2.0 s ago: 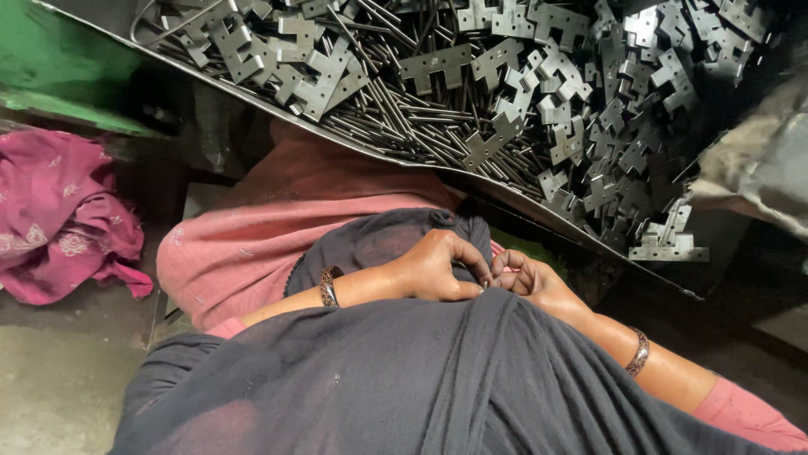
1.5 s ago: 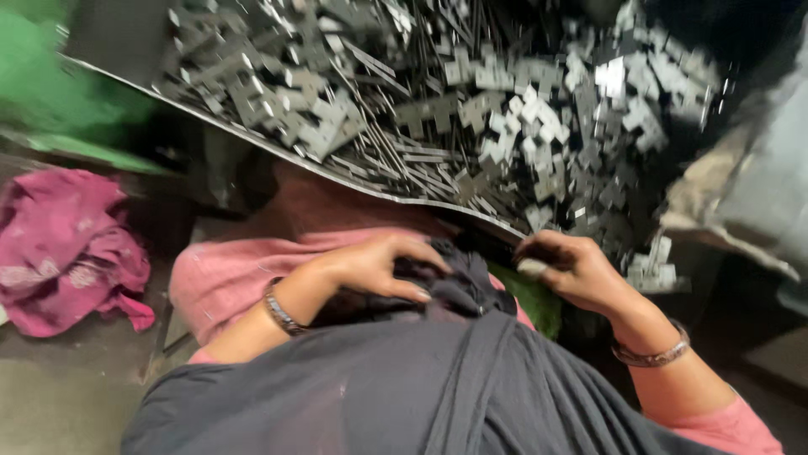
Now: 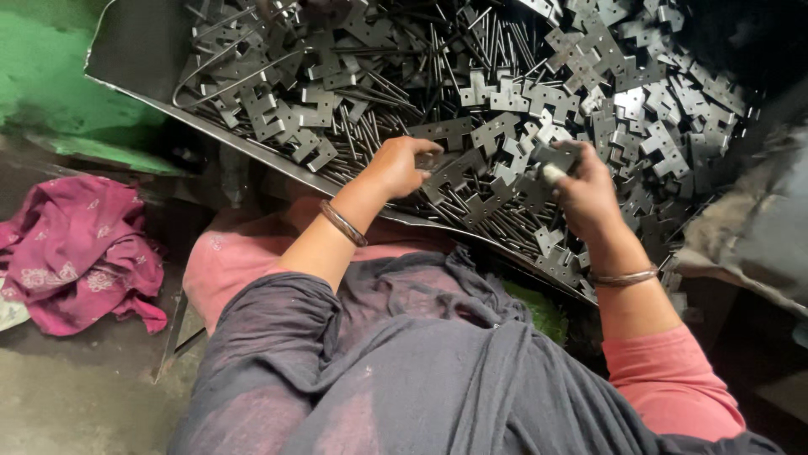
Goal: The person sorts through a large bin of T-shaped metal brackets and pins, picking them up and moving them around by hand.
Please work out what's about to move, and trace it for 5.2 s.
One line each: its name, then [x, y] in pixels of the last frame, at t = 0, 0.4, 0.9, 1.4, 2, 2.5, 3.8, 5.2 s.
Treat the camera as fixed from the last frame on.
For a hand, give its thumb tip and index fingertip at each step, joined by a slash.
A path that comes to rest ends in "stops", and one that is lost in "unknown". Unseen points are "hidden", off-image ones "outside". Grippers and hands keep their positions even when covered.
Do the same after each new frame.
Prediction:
notched steel hinge plate: [555, 158] [536, 180] [469, 182] [597, 166] [558, 183] [572, 181] outside hidden
notched steel hinge plate: [427, 162] [418, 141] [447, 168] [464, 174] [346, 121] [452, 185] outside hidden
left hand: [426, 176]/[439, 148] [419, 144]/[424, 119] [459, 172]/[461, 158] [466, 198]/[453, 156] [369, 139]/[368, 88] [439, 179]/[436, 179] [332, 129]/[296, 87] [383, 136]/[392, 132]
right hand: [549, 170]/[556, 145] [528, 193]/[536, 149] [465, 198]/[465, 151] [607, 165]/[601, 151] [576, 186]/[574, 177] [571, 192]/[591, 152] outside [511, 137]/[527, 101]

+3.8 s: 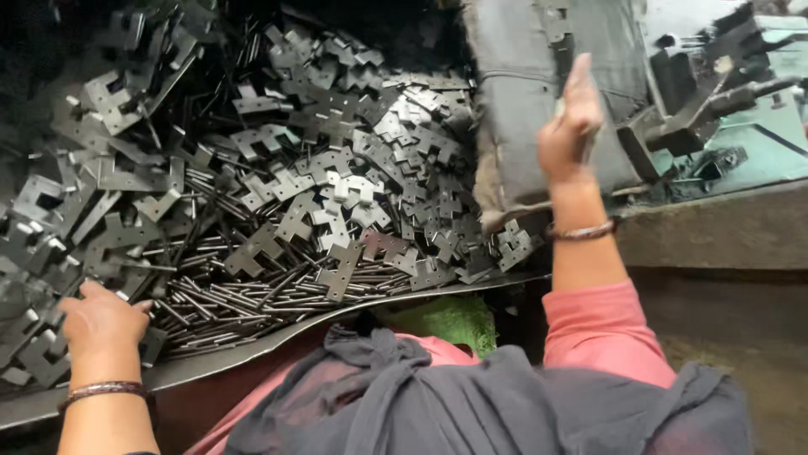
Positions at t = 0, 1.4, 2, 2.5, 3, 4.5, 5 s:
notched steel hinge plate: hidden [285, 208] [260, 252] [239, 289] [605, 48] hidden hidden
notched steel hinge plate: hidden [194, 286] outside [209, 286] [606, 42] hidden hidden
notched steel hinge plate: hidden hidden hidden hidden hidden [286, 220] [308, 197]
notched steel hinge plate: hidden hidden hidden hidden hidden [138, 221] [225, 239]
left hand: [152, 306]/[85, 295] [185, 296]/[193, 286] [37, 370]/outside [198, 267]/[239, 261] [172, 310]/[120, 285] [178, 229]/[159, 234] [230, 234]/[232, 225]
right hand: [563, 112]/[580, 60] [289, 231]/[275, 201] [266, 287]/[234, 288] [246, 294]/[211, 280] [609, 65]/[626, 59] [289, 220]/[264, 211] [328, 200]/[312, 174]

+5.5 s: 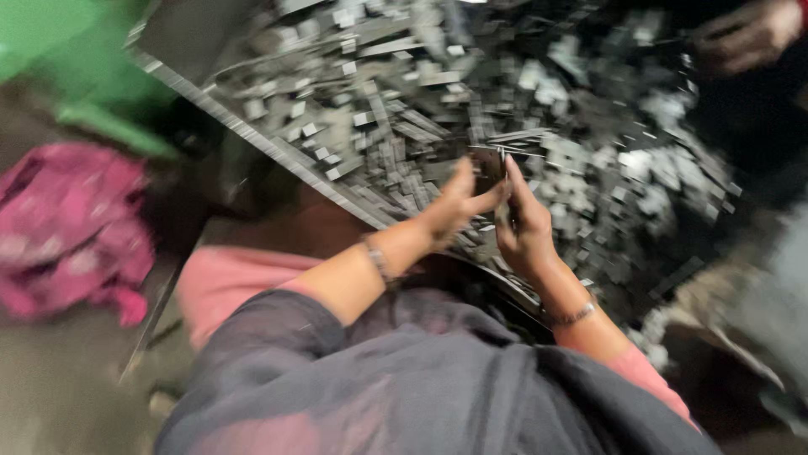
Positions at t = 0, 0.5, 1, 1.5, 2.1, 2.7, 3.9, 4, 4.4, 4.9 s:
notched steel hinge plate: [502, 177] outside hidden hidden hidden hidden hidden hidden hidden hidden
notched steel hinge plate: [486, 171] outside hidden hidden hidden hidden hidden hidden hidden hidden
notched steel hinge plate: hidden hidden [527, 149] [508, 163] [498, 194] [526, 172] hidden hidden hidden hidden
notched steel hinge plate: hidden hidden hidden [358, 170] [346, 110] [390, 152] hidden hidden hidden hidden
notched steel hinge plate: hidden hidden hidden hidden hidden hidden hidden hidden [533, 222] [577, 173]
notched steel hinge plate: hidden hidden hidden hidden hidden hidden hidden hidden [359, 146] [452, 197]
left hand: [499, 178]/[497, 155] [346, 151]/[326, 102] [359, 172]/[345, 166] [365, 185]/[363, 173] [360, 137]/[370, 82] [410, 160]/[419, 142] [330, 165]/[329, 138] [340, 162]/[334, 132] [367, 138]/[372, 137] [441, 195]/[453, 188]
right hand: [502, 197]/[510, 149] outside [543, 169]/[542, 130] [510, 169]/[499, 154] [510, 194]/[508, 185] [527, 182]/[523, 163] [666, 210]/[682, 186] [580, 205]/[584, 185] [542, 219]/[528, 209] [574, 186]/[604, 145]

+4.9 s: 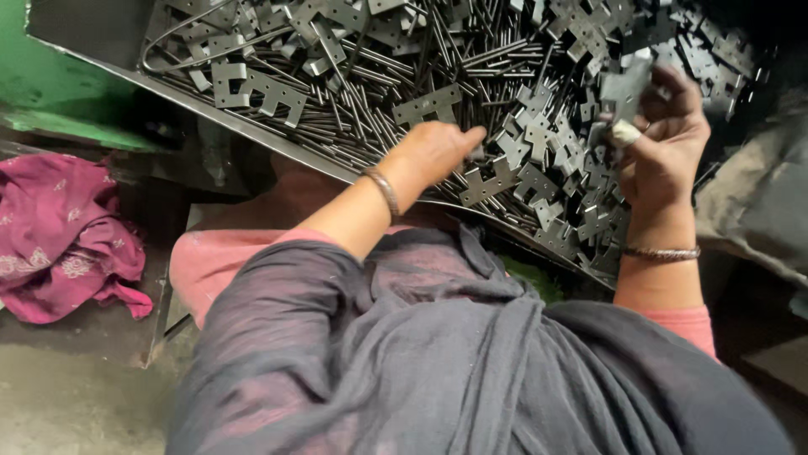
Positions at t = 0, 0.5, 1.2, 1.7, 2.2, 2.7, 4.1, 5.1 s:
notched steel hinge plate: [624, 104] [599, 113] [658, 136] hidden hidden hidden hidden hidden
notched steel hinge plate: [472, 147] [421, 96] [662, 128] hidden hidden hidden hidden hidden
notched steel hinge plate: hidden hidden hidden hidden [542, 155] [600, 122] hidden hidden
notched steel hinge plate: hidden hidden hidden hidden [363, 79] [453, 87] hidden hidden
left hand: [459, 147]/[472, 137] [441, 110]/[448, 104] [391, 112]/[364, 95] [309, 117]/[279, 71] [323, 33]/[350, 39] [437, 82]/[438, 70] [364, 100]/[334, 38] [423, 31]/[433, 14]
right hand: [620, 121]/[657, 64] [597, 121]/[613, 84] [660, 149]/[655, 113] unknown

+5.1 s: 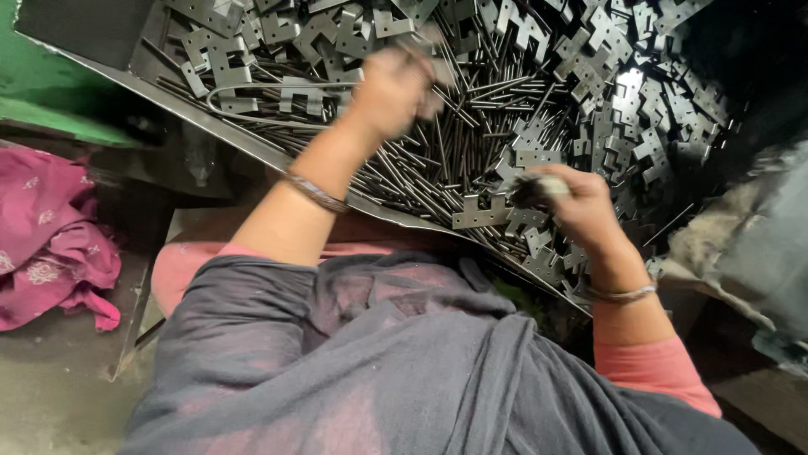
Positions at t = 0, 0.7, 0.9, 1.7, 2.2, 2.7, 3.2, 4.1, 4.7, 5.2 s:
U-shaped bent metal rod: [284, 104] [284, 104] [284, 104] [284, 104] [284, 104] [284, 104] [284, 104] [284, 104] [482, 120] outside
notched steel hinge plate: [528, 190] [543, 134] [502, 142] hidden hidden hidden hidden hidden hidden hidden
notched steel hinge plate: [427, 61] [449, 131] [488, 126] hidden hidden hidden hidden hidden hidden hidden
notched steel hinge plate: hidden hidden hidden hidden [531, 176] [609, 177] [578, 146] outside hidden hidden
notched steel hinge plate: hidden hidden hidden hidden [459, 107] [427, 135] [402, 101] outside hidden hidden
left hand: [429, 63]/[439, 48] [461, 104]/[477, 105] [510, 113]/[504, 115] [388, 81]/[382, 63] [455, 72]/[465, 87] [411, 133]/[414, 130] [427, 92]/[430, 83] [348, 125]/[359, 114] [425, 62]/[421, 37] [222, 90]/[217, 60]
right hand: [535, 181]/[522, 172] [548, 148]/[571, 105] [508, 162]/[512, 117] [796, 220]/outside [535, 190]/[545, 159] [620, 173]/[619, 169] [578, 167]/[592, 133] outside [474, 215]/[451, 131] [358, 56]/[372, 13]

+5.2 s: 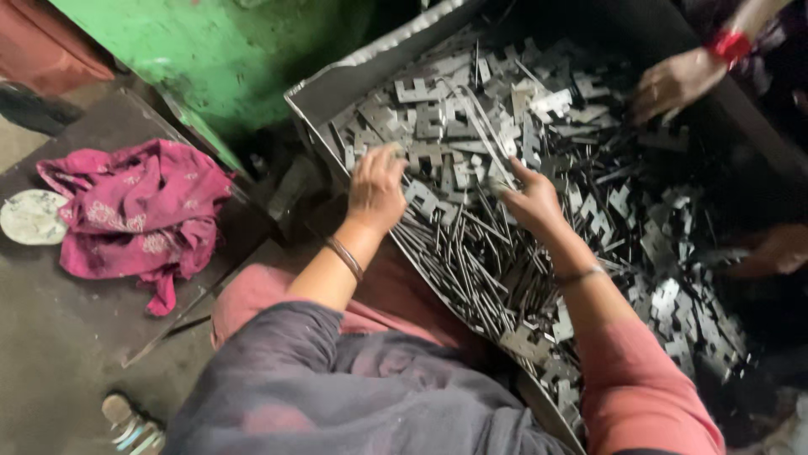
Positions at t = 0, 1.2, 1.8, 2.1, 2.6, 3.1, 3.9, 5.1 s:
U-shaped bent metal rod: [486, 133] [530, 303] [383, 162] [480, 251] [602, 241] [427, 151] stops
notched steel hinge plate: hidden hidden hidden hidden hidden [575, 308] [605, 333] outside
notched steel hinge plate: hidden hidden hidden hidden hidden [492, 273] [520, 280] outside
left hand: [393, 176]/[403, 156] [385, 141]/[383, 118] [219, 179]/[203, 169] [259, 152]/[248, 138] [472, 276]/[476, 222] [490, 275]/[504, 270] [507, 272]/[511, 271] [511, 263]/[521, 259]
right hand: [497, 190]/[516, 164] [557, 384]/[579, 331] [432, 204]/[415, 161] [540, 308]/[527, 255] [577, 305]/[618, 277] [592, 333]/[566, 286] [625, 333]/[637, 331] outside

